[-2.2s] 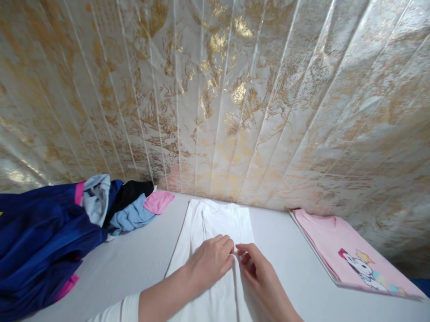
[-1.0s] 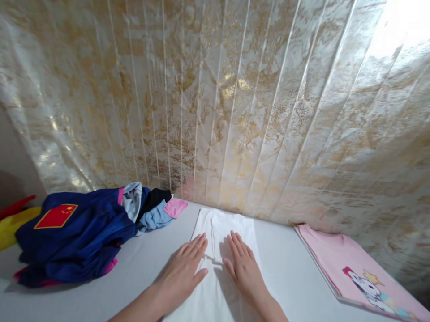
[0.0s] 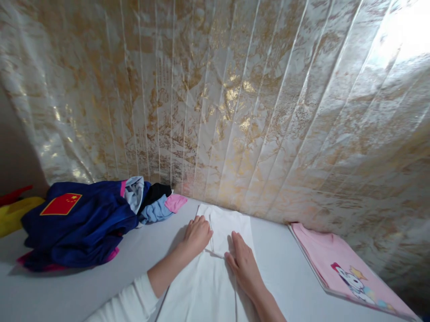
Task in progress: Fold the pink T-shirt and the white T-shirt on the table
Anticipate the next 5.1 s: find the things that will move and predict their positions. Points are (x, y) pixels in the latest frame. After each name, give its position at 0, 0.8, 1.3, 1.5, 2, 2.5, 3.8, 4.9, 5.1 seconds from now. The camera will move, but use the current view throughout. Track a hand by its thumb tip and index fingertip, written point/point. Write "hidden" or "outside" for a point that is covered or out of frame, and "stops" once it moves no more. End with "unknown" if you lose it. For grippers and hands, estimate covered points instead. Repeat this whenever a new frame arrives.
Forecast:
white T-shirt: (215, 267) (215, 264) (214, 262) (213, 260) (216, 253) (214, 254) (217, 243) (223, 250) (223, 252)
left hand: (210, 230)/(209, 234) (213, 219)/(209, 215) (215, 214)/(211, 212) (211, 213)/(210, 211) (227, 247)/(222, 228) (225, 241)/(224, 223) (200, 225)/(207, 223) (228, 257)/(223, 249) (225, 254)/(224, 248)
right hand: (230, 254)/(231, 235) (220, 261)/(221, 240) (220, 263)/(217, 242) (219, 265)/(216, 244) (229, 229)/(227, 219) (226, 229)/(228, 218) (212, 254)/(209, 232) (243, 240)/(230, 231) (242, 240)/(231, 229)

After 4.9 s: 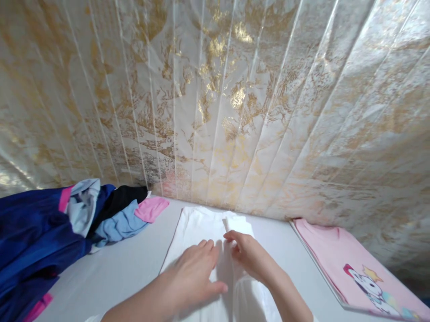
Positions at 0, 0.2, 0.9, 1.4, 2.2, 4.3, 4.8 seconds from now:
white T-shirt: (215, 268) (214, 271) (215, 272) (212, 267) (206, 266) (209, 259) (210, 255)
left hand: (221, 282)/(215, 270) (217, 276)/(215, 265) (211, 250)/(215, 253) (212, 259)/(213, 232) (183, 213)/(188, 209) (161, 291)/(182, 269) unknown
right hand: (239, 253)/(223, 240) (239, 252)/(224, 238) (237, 243)/(223, 237) (223, 243)/(212, 225) (206, 252)/(211, 231) (196, 263)/(185, 267) (196, 264)/(185, 265)

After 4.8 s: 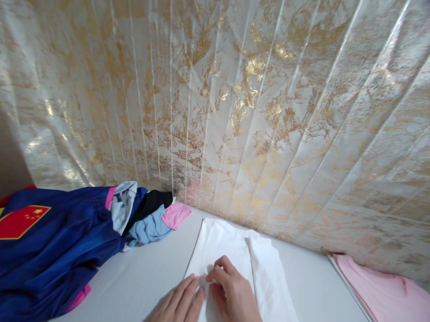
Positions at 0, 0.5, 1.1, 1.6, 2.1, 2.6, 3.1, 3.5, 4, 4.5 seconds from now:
white T-shirt: (233, 277) (232, 279) (232, 281) (231, 283) (231, 287) (232, 285) (232, 289) (229, 287) (227, 282) (225, 283)
right hand: (218, 285)/(206, 283) (214, 285)/(210, 291) (210, 292)/(204, 297) (210, 297)/(198, 309) (259, 262)/(251, 252) (273, 263)/(272, 251) (257, 254)/(248, 249) (243, 269)/(234, 252) (237, 264)/(237, 245) (233, 264)/(242, 243)

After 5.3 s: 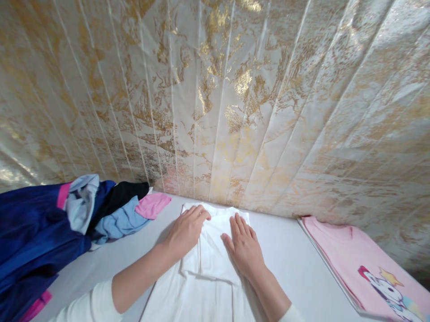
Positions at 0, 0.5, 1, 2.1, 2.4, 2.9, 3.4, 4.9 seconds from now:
left hand: (200, 224)/(209, 224) (196, 259)/(205, 263) (203, 273)/(207, 273) (209, 260)/(207, 269) (207, 269)/(200, 281) (193, 239)/(194, 244) (199, 214)/(199, 216) (223, 248)/(218, 220)
right hand: (225, 235)/(232, 218) (215, 242)/(223, 223) (214, 242)/(221, 224) (213, 245)/(219, 226) (208, 247)/(219, 225) (203, 255)/(212, 228) (197, 266)/(211, 229) (221, 239)/(226, 220)

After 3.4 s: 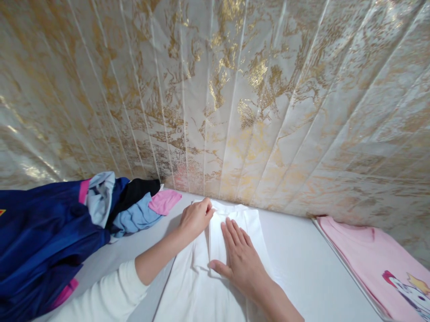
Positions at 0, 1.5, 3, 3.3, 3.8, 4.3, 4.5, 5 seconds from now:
left hand: (210, 212)/(209, 213) (235, 246)/(229, 218) (204, 209)/(209, 209) (238, 246)/(232, 219) (236, 258)/(225, 221) (221, 231)/(212, 206) (221, 223)/(215, 203) (242, 245)/(252, 229)
right hand: (209, 263)/(222, 226) (232, 237)/(236, 218) (210, 259)/(223, 224) (225, 248)/(227, 221) (239, 223)/(239, 208) (229, 227)/(239, 211) (233, 221)/(240, 208) (245, 258)/(247, 231)

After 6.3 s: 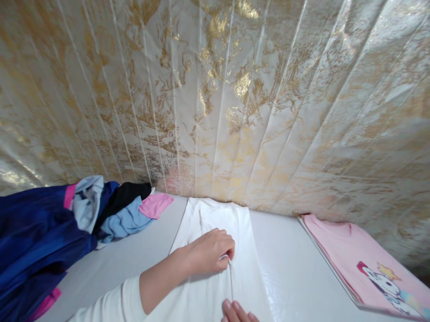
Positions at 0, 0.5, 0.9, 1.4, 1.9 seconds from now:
white T-shirt: (212, 263) (208, 276) (208, 272) (211, 272) (211, 295)
left hand: (225, 258)/(229, 261) (187, 245)/(204, 236) (182, 296)/(185, 260) outside/(195, 275) outside/(186, 300)

